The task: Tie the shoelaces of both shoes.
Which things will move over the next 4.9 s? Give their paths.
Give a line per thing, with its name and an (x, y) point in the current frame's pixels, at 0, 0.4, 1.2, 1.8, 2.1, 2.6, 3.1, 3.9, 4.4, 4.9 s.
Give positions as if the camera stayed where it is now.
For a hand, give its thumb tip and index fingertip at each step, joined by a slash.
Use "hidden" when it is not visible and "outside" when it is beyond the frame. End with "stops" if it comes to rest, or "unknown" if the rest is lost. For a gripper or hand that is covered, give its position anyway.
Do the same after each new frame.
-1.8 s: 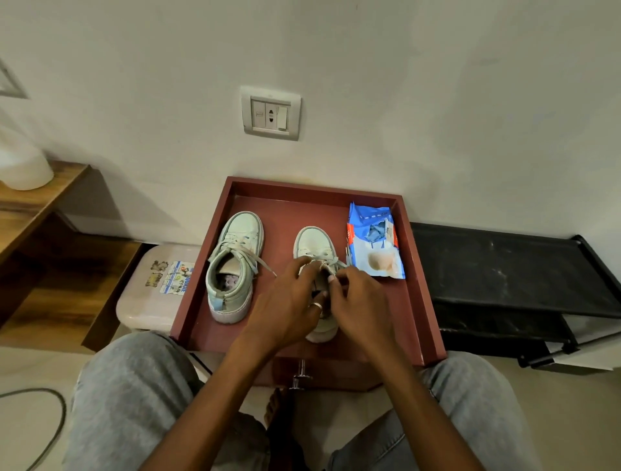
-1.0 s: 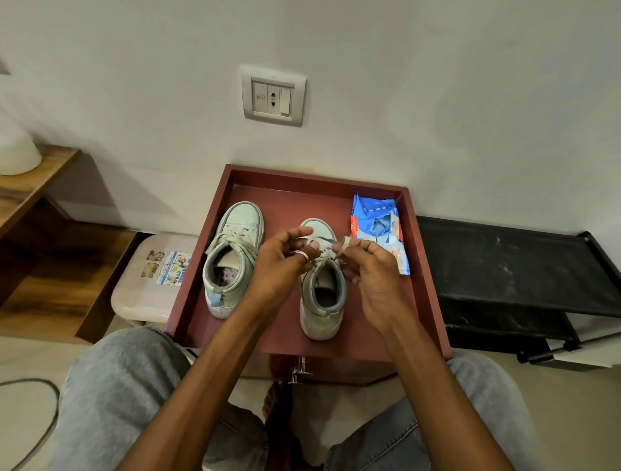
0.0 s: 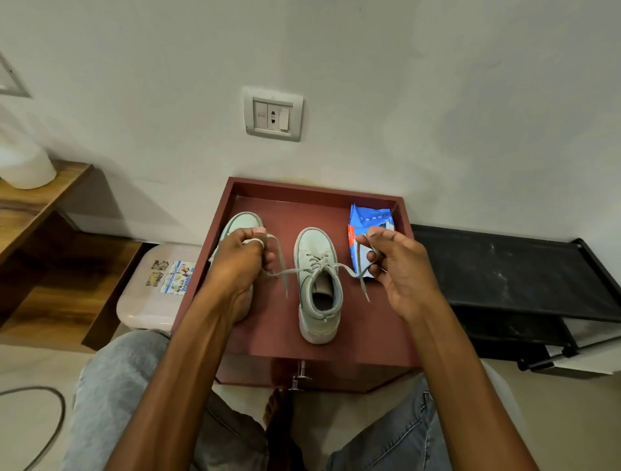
left hand: (261, 238)/(270, 236) (277, 200)/(285, 193) (323, 228)/(321, 220) (323, 221)/(327, 209) (320, 226)/(331, 217) (324, 231)/(315, 242) (291, 220)/(282, 244) (248, 230)/(257, 225) (249, 230)/(265, 230) (303, 271)/(312, 246)
right hand: (365, 235)/(365, 231) (367, 211)/(367, 205) (335, 203)/(338, 212) (331, 232)/(330, 244) (326, 237)/(329, 232) (352, 213)/(344, 223) (387, 212)/(383, 204) (390, 268)/(388, 261) (390, 276)/(389, 269) (342, 270)/(339, 253)

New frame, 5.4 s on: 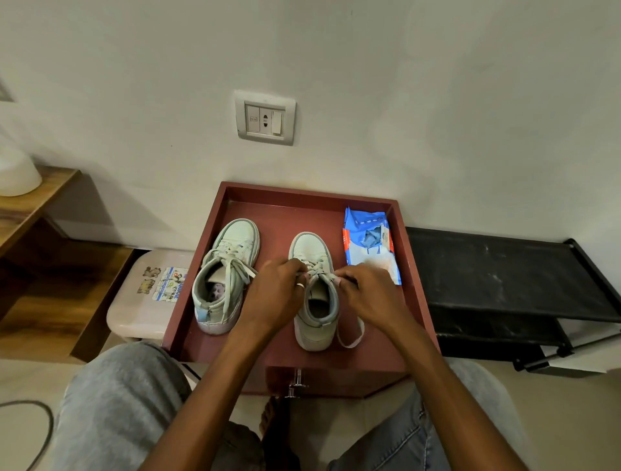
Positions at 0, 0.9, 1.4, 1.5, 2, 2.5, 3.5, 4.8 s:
left hand: (305, 275)/(301, 271) (308, 267)/(290, 286) (317, 261)/(326, 255) (320, 260)/(327, 255) (319, 262)/(319, 250) (317, 262)/(315, 253) (309, 283)/(320, 276) (314, 257)/(307, 261)
right hand: (338, 276)/(333, 273) (339, 269)/(337, 283) (330, 261)/(328, 253) (328, 259)/(328, 252) (322, 265)/(324, 250) (326, 260)/(329, 253) (322, 254)/(322, 255) (326, 268)/(326, 260)

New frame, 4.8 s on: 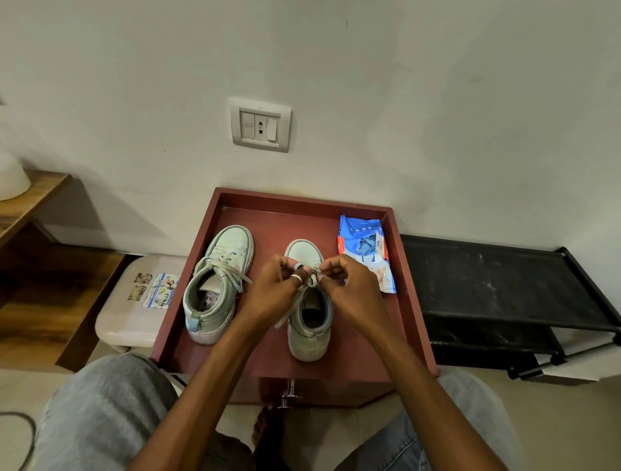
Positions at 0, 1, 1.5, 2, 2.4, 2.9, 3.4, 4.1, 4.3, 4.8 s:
left hand: (308, 266)/(301, 269) (308, 258)/(298, 270) (288, 272)/(277, 283) (279, 275)/(268, 287) (283, 275)/(272, 284) (279, 281)/(280, 258) (280, 278)/(274, 262) (279, 295)/(287, 280) (285, 299)/(288, 271) (241, 315)/(222, 282)
right hand: (320, 277)/(321, 269) (327, 269)/(327, 270) (347, 281)/(345, 282) (347, 284)/(348, 290) (344, 282)/(345, 286) (348, 278)/(345, 266) (330, 284)/(322, 278) (332, 288)/(323, 278) (335, 289)/(330, 280) (298, 348)/(308, 327)

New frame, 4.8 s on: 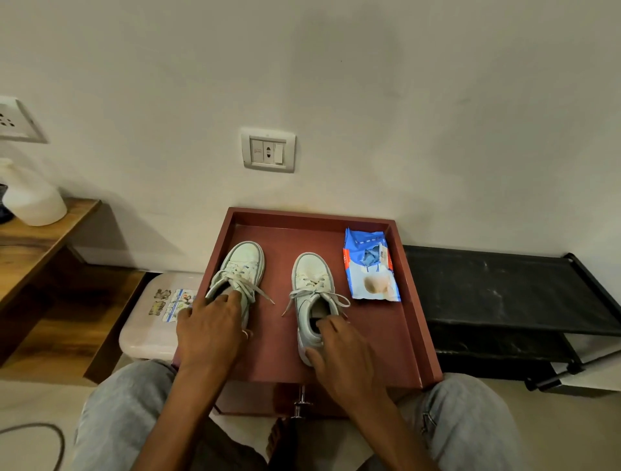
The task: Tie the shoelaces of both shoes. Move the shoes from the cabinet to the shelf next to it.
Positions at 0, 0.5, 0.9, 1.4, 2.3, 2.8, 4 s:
pale green sneaker: (314, 306) (313, 301) (313, 300) (305, 299) (362, 286) (563, 298) (526, 270)
pale green sneaker: (235, 289) (238, 296) (249, 296) (260, 296) (304, 281) (478, 281) (491, 264)
left hand: (254, 323)/(236, 293) (239, 336)/(236, 326) (270, 340)/(261, 328) (265, 343)/(270, 333) (325, 326)/(322, 317) (507, 331)/(494, 314) (509, 288)/(501, 286)
right hand: (306, 352)/(315, 333) (300, 335)/(304, 319) (309, 342)/(308, 326) (300, 338)/(300, 330) (348, 328)/(368, 328) (551, 348)/(592, 358) (530, 298)/(535, 297)

